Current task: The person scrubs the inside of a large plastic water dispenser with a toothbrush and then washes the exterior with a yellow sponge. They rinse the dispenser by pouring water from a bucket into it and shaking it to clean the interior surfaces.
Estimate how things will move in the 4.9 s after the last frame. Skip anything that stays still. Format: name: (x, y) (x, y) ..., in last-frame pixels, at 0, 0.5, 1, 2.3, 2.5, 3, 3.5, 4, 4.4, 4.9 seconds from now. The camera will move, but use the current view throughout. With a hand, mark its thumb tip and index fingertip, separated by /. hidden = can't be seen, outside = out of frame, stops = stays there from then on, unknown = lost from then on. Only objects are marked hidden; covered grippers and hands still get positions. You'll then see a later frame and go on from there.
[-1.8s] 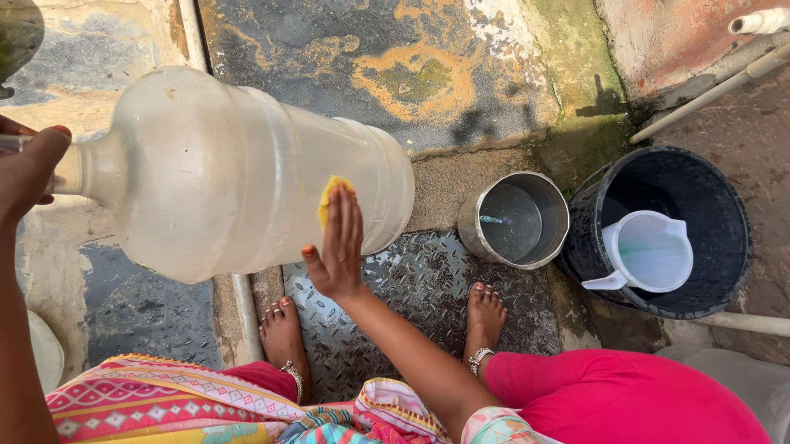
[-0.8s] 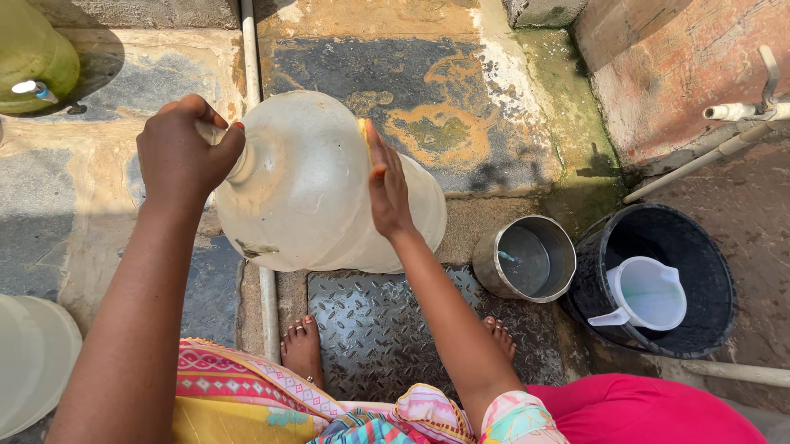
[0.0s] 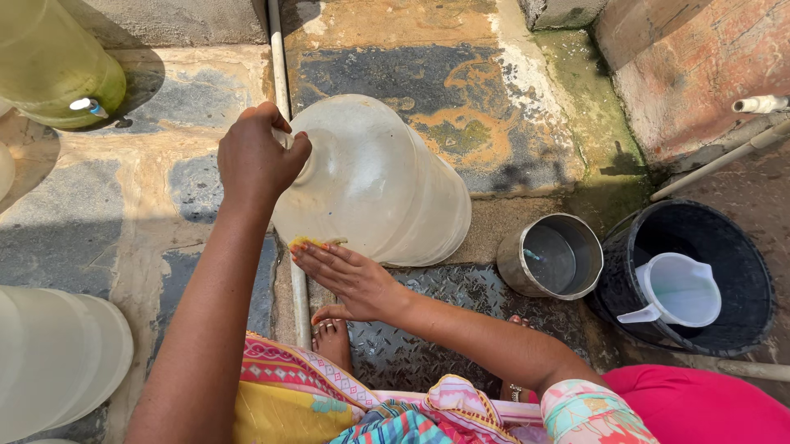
large clear plastic water jug: (370, 185) (375, 183) (380, 184) (354, 185) (349, 191) (352, 206) (344, 204) (341, 206) (337, 198) (328, 200)
yellow sponge: (309, 244) (335, 211) (340, 244) (411, 182) (476, 190) (480, 208) (435, 174) (472, 191) (476, 198) (463, 194)
left hand: (304, 138)/(283, 138) (309, 139)/(288, 137) (313, 140)/(293, 137) (252, 154)/(236, 156) (244, 160)/(229, 161) (233, 163)/(217, 167) (227, 165)/(209, 169) (222, 166)/(200, 167) (222, 165)/(202, 169) (210, 168)/(187, 174)
right hand: (305, 316)/(294, 249) (315, 282)/(321, 209) (344, 303)/(330, 256) (409, 232)/(412, 183) (474, 199)/(471, 183) (508, 193)/(471, 198) (431, 210)/(437, 172) (465, 201)/(472, 186) (454, 216)/(473, 193) (498, 210)/(456, 214)

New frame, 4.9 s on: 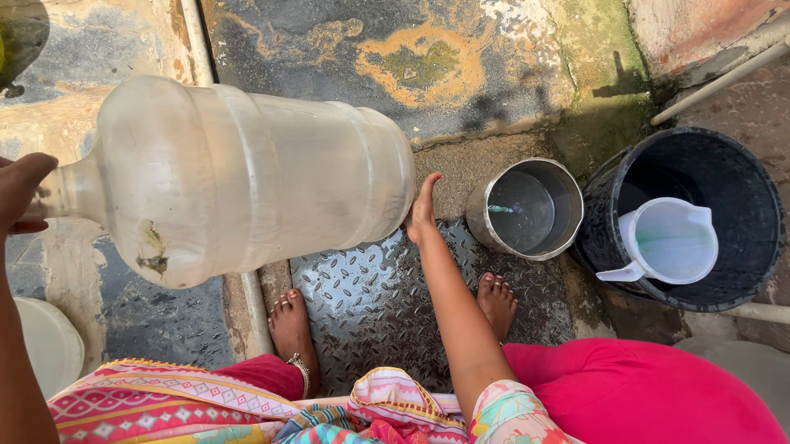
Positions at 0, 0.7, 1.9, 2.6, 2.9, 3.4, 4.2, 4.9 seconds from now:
large clear plastic water jug: (241, 179) (233, 175) (217, 182) (192, 196) (190, 187) (212, 189) (247, 188) (237, 183)
yellow sponge: (376, 172) (345, 168) (252, 179) (104, 248) (234, 196) (267, 199) (419, 178) (399, 176)
left hand: (58, 165)/(34, 176) (75, 171)/(59, 182) (82, 151)/(17, 148) (81, 144)/(21, 137) (74, 148)/(16, 140) (85, 165)/(30, 155) (82, 169)/(30, 160) (89, 162)/(31, 167)
right hand: (441, 174)/(399, 178) (331, 220)/(345, 171) (253, 244)/(268, 161) (94, 355)/(77, 252) (220, 281)/(237, 190) (259, 275)/(288, 188) (437, 173)/(419, 167) (387, 198)/(403, 164)

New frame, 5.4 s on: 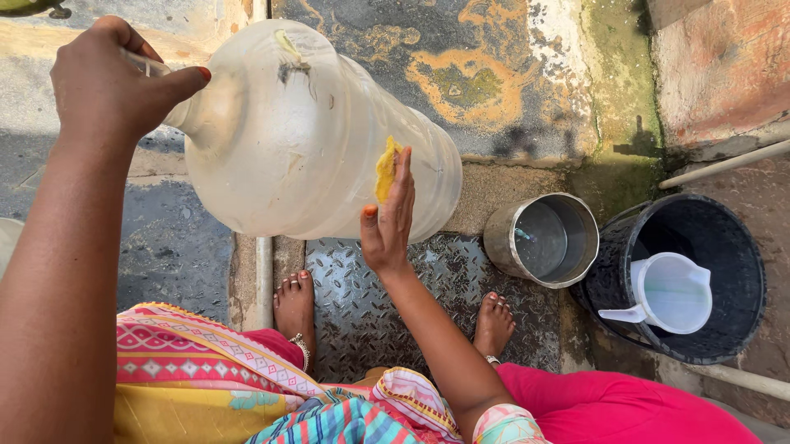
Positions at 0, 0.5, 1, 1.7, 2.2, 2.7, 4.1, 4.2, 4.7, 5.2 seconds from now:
large clear plastic water jug: (318, 139) (317, 159) (316, 157) (317, 149) (331, 151) (307, 150) (305, 166) (307, 161) (304, 154) (309, 164)
yellow sponge: (386, 170) (382, 98) (360, 100) (321, 192) (381, 165) (462, 191) (460, 202) (460, 203) (438, 181) (384, 179)
left hand: (198, 84)/(143, 70) (215, 85)/(166, 72) (223, 88)/(176, 69) (209, 80)/(167, 64) (198, 89)/(164, 79) (159, 92)/(127, 85) (145, 93)/(115, 103) (146, 88)/(115, 102) (145, 88)/(105, 97) (169, 109)/(131, 95)
right hand: (383, 207)/(409, 160) (426, 106)/(386, 86) (389, 126)/(365, 76) (284, 259)/(324, 190) (377, 224)/(399, 157) (485, 191)/(450, 181) (486, 203)/(433, 198) (485, 199)/(447, 191) (402, 207)/(442, 174) (369, 220)/(396, 164)

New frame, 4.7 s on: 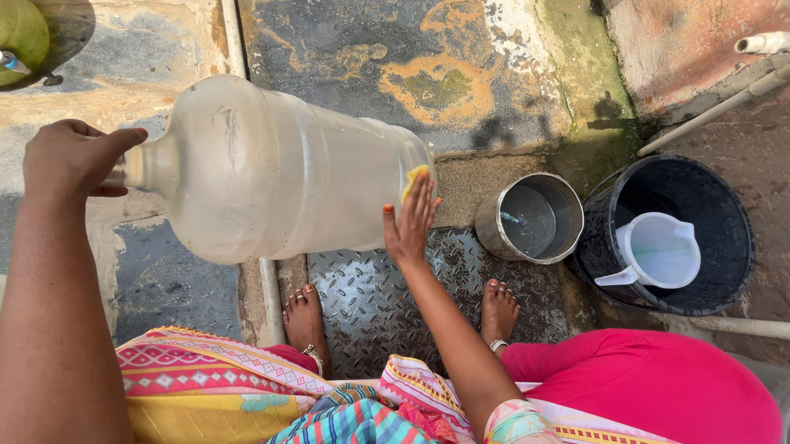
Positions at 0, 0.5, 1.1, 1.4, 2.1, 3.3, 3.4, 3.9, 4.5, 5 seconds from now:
large clear plastic water jug: (290, 175) (293, 181) (302, 190) (306, 200) (318, 204) (331, 198) (331, 199) (290, 201) (268, 216) (260, 192)
yellow sponge: (415, 180) (362, 183) (361, 199) (398, 173) (248, 241) (256, 216) (248, 222) (431, 189) (406, 195) (402, 183)
left hand: (141, 136)/(107, 149) (163, 150)/(129, 143) (182, 157)/(142, 146) (198, 160)/(158, 144) (212, 149)/(188, 146) (236, 127)/(209, 126) (228, 131)/(202, 129) (141, 169)/(131, 164) (118, 183)/(104, 204) (346, 154)/(336, 133)
right hand: (384, 207)/(419, 173) (353, 221)/(372, 170) (355, 243)/(376, 180) (410, 186)/(409, 156) (220, 341)/(209, 238) (254, 272)/(216, 230) (251, 274)/(212, 237) (404, 204)/(429, 169) (375, 209)/(406, 191) (408, 188)/(420, 162)

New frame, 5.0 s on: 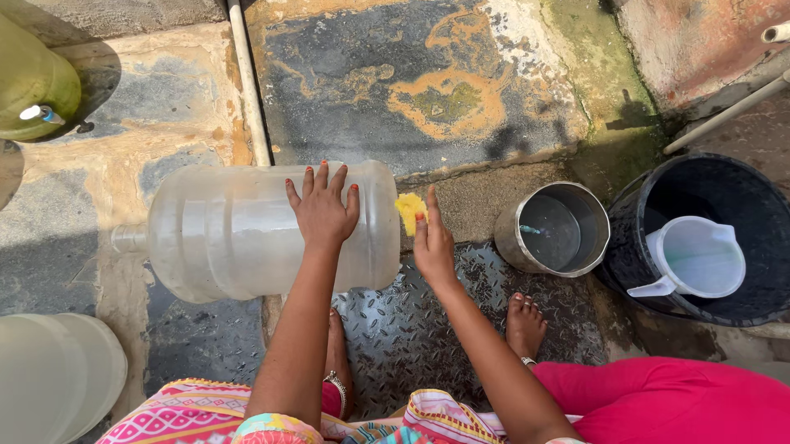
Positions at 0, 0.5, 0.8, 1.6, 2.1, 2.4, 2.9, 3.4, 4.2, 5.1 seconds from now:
large clear plastic water jug: (269, 231) (274, 217) (278, 214) (285, 204) (284, 202) (289, 205) (286, 207) (285, 208) (259, 228) (312, 290)
yellow sponge: (411, 211) (387, 183) (392, 216) (397, 207) (402, 213) (403, 195) (406, 213) (396, 248) (358, 171) (412, 226)
left hand: (352, 186)/(342, 164) (354, 175)/(345, 159) (356, 174)/(347, 158) (356, 175)/(349, 161) (356, 173)/(350, 160) (358, 175)/(351, 163) (360, 175)/(353, 163) (361, 174)/(355, 162) (343, 228)/(337, 200) (247, 259)/(214, 240)
right hand: (418, 216)/(429, 188) (376, 219)/(392, 185) (385, 253)/(393, 210) (417, 199)/(380, 209) (443, 208)/(390, 214) (444, 196)/(396, 192) (449, 208)/(400, 212) (386, 295)/(382, 245) (383, 164)/(352, 173) (390, 251)/(414, 213)

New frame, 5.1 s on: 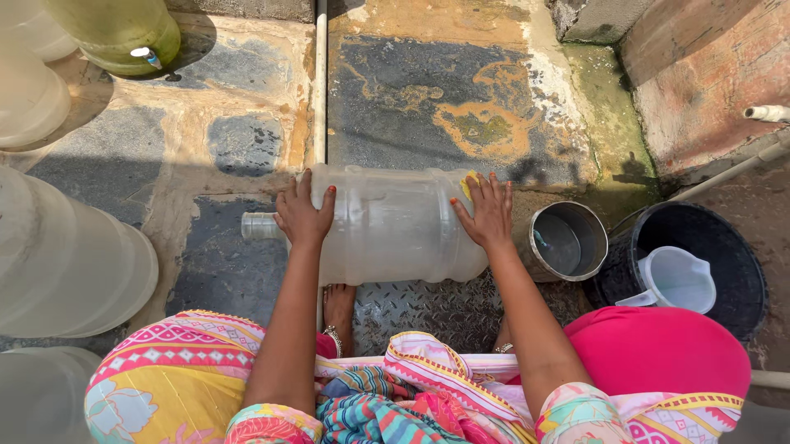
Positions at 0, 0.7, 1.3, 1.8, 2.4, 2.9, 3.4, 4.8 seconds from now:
large clear plastic water jug: (380, 226) (398, 219) (401, 216) (408, 211) (407, 215) (412, 216) (404, 204) (407, 198)
yellow sponge: (470, 185) (471, 156) (479, 161) (446, 186) (400, 201) (488, 159) (472, 176) (449, 141)
left hand: (333, 191)/(307, 171) (330, 185)/(321, 176) (324, 181)/(320, 174) (329, 175)/(324, 169) (330, 181)/(323, 175) (341, 203)/(297, 191) (334, 183)/(313, 170) (328, 178)/(318, 164)
right hand: (452, 201)/(471, 177) (441, 151)/(464, 151) (439, 172)/(469, 151) (413, 230)/(439, 184) (388, 247)/(402, 201) (448, 186)/(481, 159) (468, 186)/(477, 162) (410, 151)/(436, 138)

